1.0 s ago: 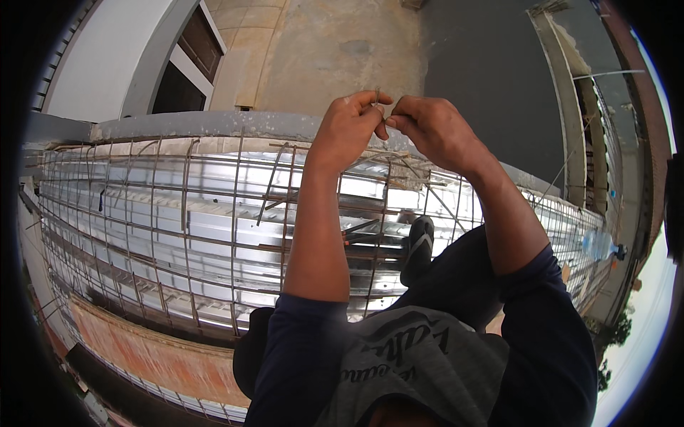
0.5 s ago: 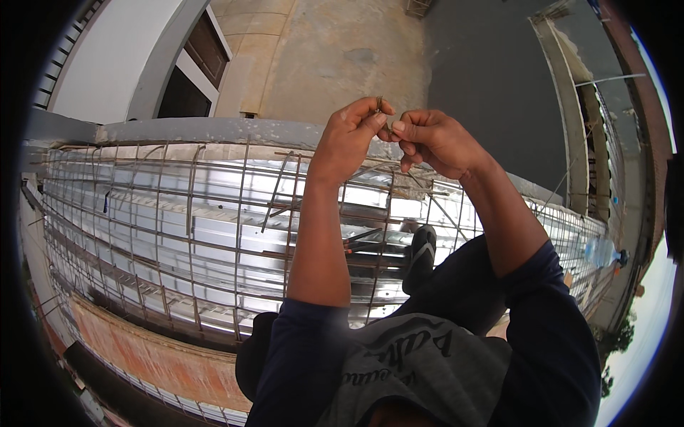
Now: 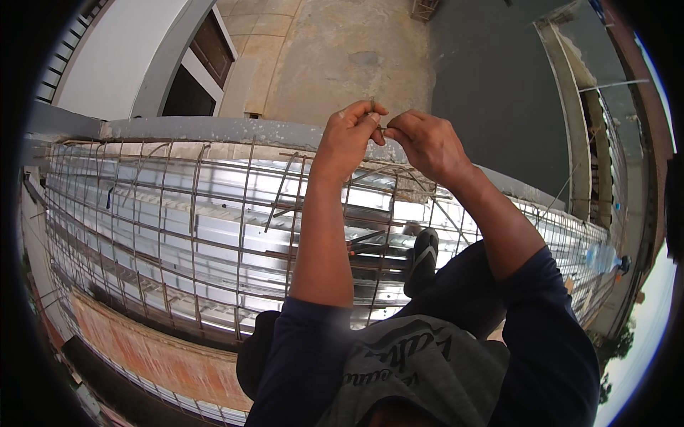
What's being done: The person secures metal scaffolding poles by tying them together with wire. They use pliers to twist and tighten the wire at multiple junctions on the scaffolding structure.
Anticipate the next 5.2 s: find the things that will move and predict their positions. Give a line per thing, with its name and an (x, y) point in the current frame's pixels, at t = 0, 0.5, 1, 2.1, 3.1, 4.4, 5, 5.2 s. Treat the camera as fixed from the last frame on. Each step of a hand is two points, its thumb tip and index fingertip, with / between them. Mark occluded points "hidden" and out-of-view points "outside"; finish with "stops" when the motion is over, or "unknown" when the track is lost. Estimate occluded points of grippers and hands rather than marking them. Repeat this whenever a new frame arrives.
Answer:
short piece of tie wire: (383, 129) (381, 131) (381, 120) (398, 124) (394, 131) (396, 162) (382, 176) hidden
left hand: (377, 117)/(385, 117) (376, 122)/(386, 121) (373, 110)/(384, 106) (391, 117)/(391, 123) (386, 128)/(396, 138) (392, 169)/(389, 172) (381, 177)/(379, 178) (368, 205)/(366, 207)
right hand: (392, 134)/(395, 129) (392, 136)/(386, 124) (390, 124)/(392, 126) (409, 129)/(414, 128) (408, 130)/(410, 132) (410, 169)/(412, 167) (424, 176)/(422, 175) (439, 184)/(437, 180)

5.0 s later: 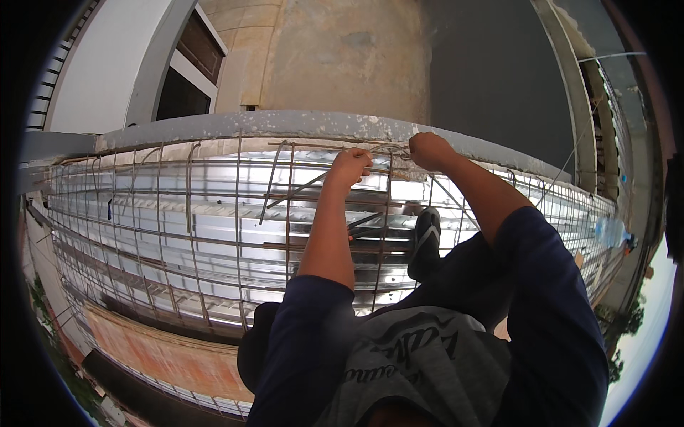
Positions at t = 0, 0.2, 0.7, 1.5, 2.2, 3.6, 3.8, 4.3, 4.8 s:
dark metal pliers: (363, 221) (363, 221) (363, 221) (347, 229) (355, 229) (580, 317) (580, 326) (571, 365) outside
left hand: (371, 157)/(370, 159) (362, 187)/(360, 189) (340, 185)/(340, 186) (310, 182)/(315, 183) (328, 150)/(333, 156) outside outside outside outside
right hand: (417, 153)/(416, 152) (435, 160)/(432, 157) (399, 185)/(404, 177) (353, 232)/(355, 224) (357, 231)/(361, 227) (563, 330)/(557, 338) (564, 340)/(555, 345) (553, 380)/(542, 383) outside

